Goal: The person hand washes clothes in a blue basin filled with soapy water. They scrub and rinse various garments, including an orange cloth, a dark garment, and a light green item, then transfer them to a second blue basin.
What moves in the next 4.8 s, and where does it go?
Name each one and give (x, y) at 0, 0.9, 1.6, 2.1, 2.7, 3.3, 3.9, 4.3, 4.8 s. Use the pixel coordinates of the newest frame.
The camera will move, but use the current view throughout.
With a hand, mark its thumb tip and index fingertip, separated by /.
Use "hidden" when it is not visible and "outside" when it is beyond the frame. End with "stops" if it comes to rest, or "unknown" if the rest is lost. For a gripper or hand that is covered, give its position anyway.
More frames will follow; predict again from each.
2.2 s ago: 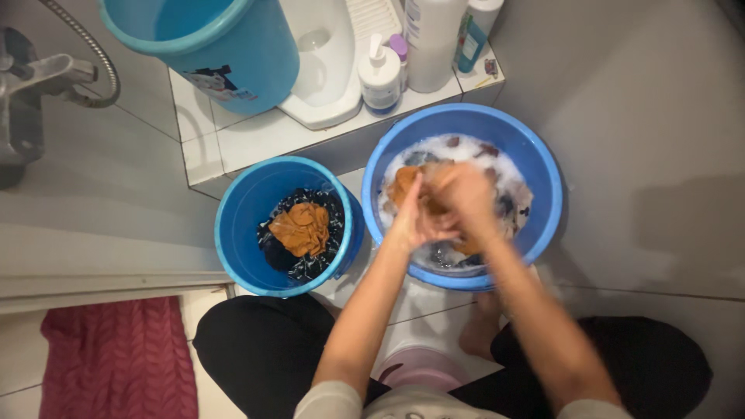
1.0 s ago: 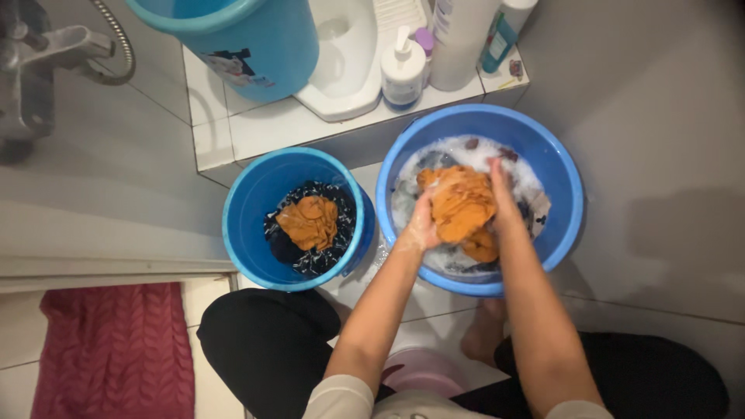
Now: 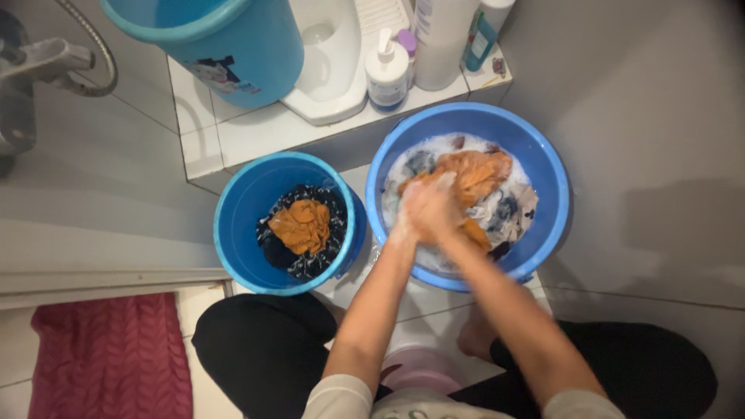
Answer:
orange cloth: (468, 184) (444, 189) (456, 212) (456, 211) (444, 207) (454, 205) (469, 211) (464, 221) (456, 220)
left hand: (415, 182)/(435, 176) (422, 192)/(444, 186) (422, 179)/(441, 179) (409, 180)/(432, 176) (412, 183)/(438, 181) (407, 183)/(432, 180) (455, 192)/(459, 182) (419, 179)/(441, 182) (427, 193)/(434, 191)
right hand: (409, 197)/(410, 196) (422, 196)/(429, 202) (456, 182)/(457, 159) (399, 218)/(394, 216) (438, 170)/(446, 167) (419, 195)/(429, 193) (482, 153)/(479, 148) (462, 171)/(454, 170) (412, 205)/(414, 205)

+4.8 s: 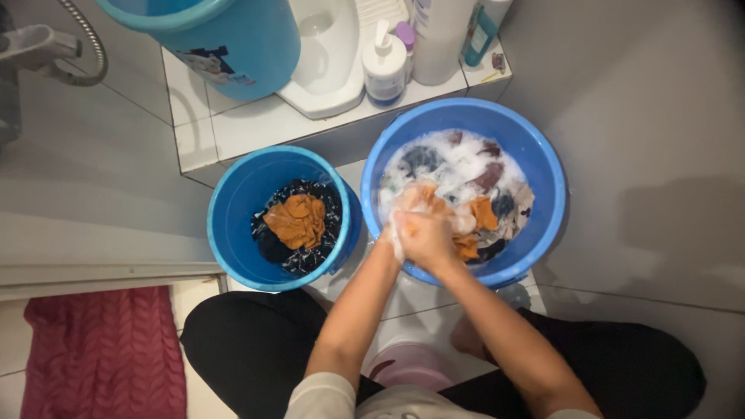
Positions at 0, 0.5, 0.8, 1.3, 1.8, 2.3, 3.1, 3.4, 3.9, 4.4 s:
orange cloth: (456, 219) (473, 198) (455, 209) (450, 228) (447, 213) (459, 159) (454, 141) (476, 163) (470, 203) (462, 188)
left hand: (427, 191)/(434, 190) (456, 150)/(470, 153) (428, 159)/(449, 167) (422, 185)/(437, 181) (475, 151)/(478, 127) (398, 164)/(409, 171) (465, 174)/(450, 142) (469, 184)/(474, 169) (446, 175)/(468, 170) (468, 182)/(473, 164)
right hand: (411, 204)/(414, 203) (523, 148)/(491, 146) (481, 141)/(486, 122) (427, 189)/(425, 189) (460, 207)/(493, 146) (473, 142)/(488, 114) (469, 173)/(460, 166) (452, 185)/(443, 178) (475, 169)/(467, 153) (468, 156)/(470, 136)

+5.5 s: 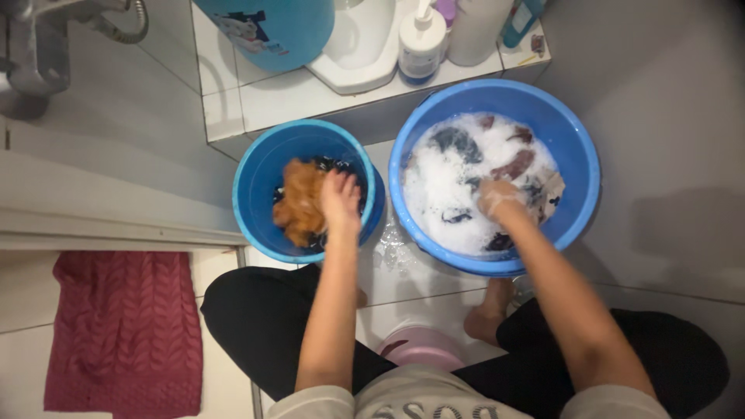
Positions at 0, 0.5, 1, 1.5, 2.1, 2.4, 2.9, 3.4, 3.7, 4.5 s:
light green and cream garment: (494, 196) (533, 126) (468, 159) (472, 162) (477, 185) (480, 167) (480, 168) (463, 181) (449, 185) (450, 210)
left hand: (330, 173)/(334, 168) (475, 165)/(478, 150) (444, 180)/(454, 156) (459, 161)/(452, 153) (467, 185)/(464, 172) (464, 163)/(464, 155) (455, 160)/(460, 155) (448, 165)/(462, 170) (453, 173)/(463, 179) (448, 180)/(460, 188)
right hand: (484, 191)/(487, 186) (591, 89)/(586, 89) (474, 170)/(480, 154) (497, 155)/(497, 146) (489, 171)/(480, 158) (493, 159)/(498, 161) (503, 152)/(506, 150) (446, 172)/(448, 172) (452, 173)/(454, 176) (449, 173)/(451, 179)

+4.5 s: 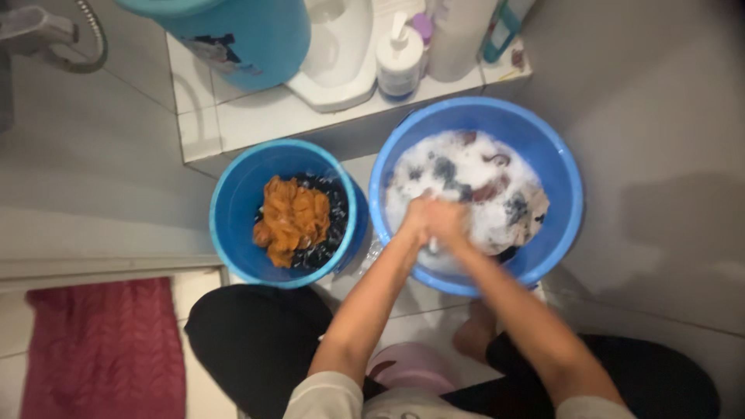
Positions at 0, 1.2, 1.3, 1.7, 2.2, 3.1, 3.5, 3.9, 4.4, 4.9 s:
light green and cream garment: (433, 223) (452, 188) (448, 195) (442, 180) (423, 181) (451, 168) (426, 184) (416, 191) (429, 185) (464, 184)
left hand: (431, 191)/(443, 199) (433, 181)/(423, 159) (427, 199)/(430, 167) (420, 176)/(427, 182) (417, 181)/(429, 178) (410, 177)/(427, 183) (411, 179)/(436, 196) (417, 179)/(432, 185) (419, 166)/(439, 177) (474, 190)/(474, 187)
right hand: (429, 188)/(432, 194) (484, 152)/(483, 145) (444, 183)/(443, 165) (434, 172)/(441, 157) (401, 204)/(405, 196) (481, 139)/(484, 145) (429, 184)/(429, 183) (406, 208)/(410, 210) (409, 206)/(411, 217) (473, 171)/(458, 130)

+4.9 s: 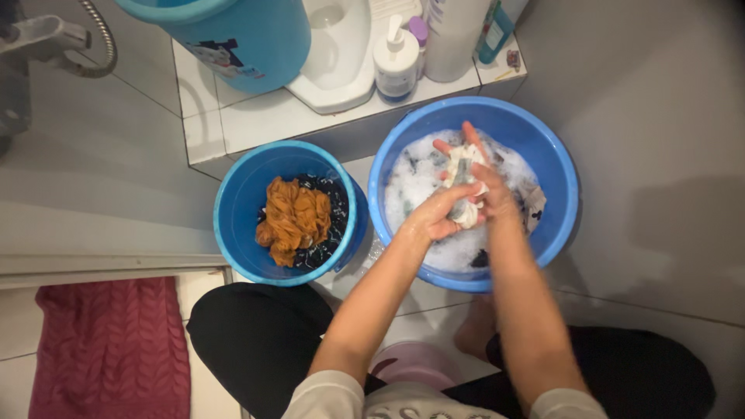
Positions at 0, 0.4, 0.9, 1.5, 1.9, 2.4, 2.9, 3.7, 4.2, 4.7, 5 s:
light green and cream garment: (464, 182) (470, 141) (433, 161) (311, 183) stops
dark grey garment: hidden hidden hidden (456, 170) (464, 188) (427, 192) (430, 191) (430, 202) (435, 185) (444, 185) (452, 182)
left hand: (476, 189)/(476, 186) (497, 172)/(500, 164) (429, 173)/(423, 156) (369, 173)/(378, 167) (432, 199)/(432, 195) (426, 186)/(439, 185) (423, 182)/(438, 182) (428, 172)/(442, 173) (415, 174)/(424, 185) (415, 177)/(416, 175) (422, 186)/(430, 196)
right hand: (474, 169)/(459, 130) (444, 133)/(446, 133) (452, 134)/(437, 136) (504, 99)/(496, 106) (493, 120)/(494, 120) (425, 193)/(429, 180) (425, 207)/(424, 203) (434, 187)/(432, 193) (419, 198)/(421, 203) (430, 191)/(437, 171) (442, 174)/(451, 169)

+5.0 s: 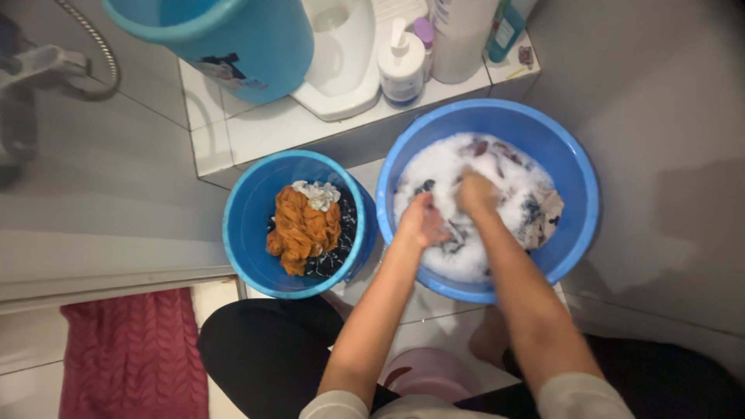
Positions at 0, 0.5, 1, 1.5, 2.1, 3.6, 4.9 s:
dark grey garment: (459, 189) (448, 192) (446, 200) (485, 169) (461, 180) (313, 206) (313, 206)
black garment: hidden hidden hidden hidden hidden (446, 199) (468, 195)
left hand: (428, 192)/(437, 202) (428, 189)/(440, 192) (432, 179)/(448, 189) (478, 148)/(485, 150) (462, 166)/(456, 168) (437, 180)/(457, 180) (456, 183)/(462, 187)
right hand: (448, 180)/(458, 174) (437, 196)/(439, 198) (452, 171)/(459, 150) (486, 156)/(493, 159) (480, 159)/(467, 159) (411, 236)/(421, 227) (505, 155)/(488, 159)

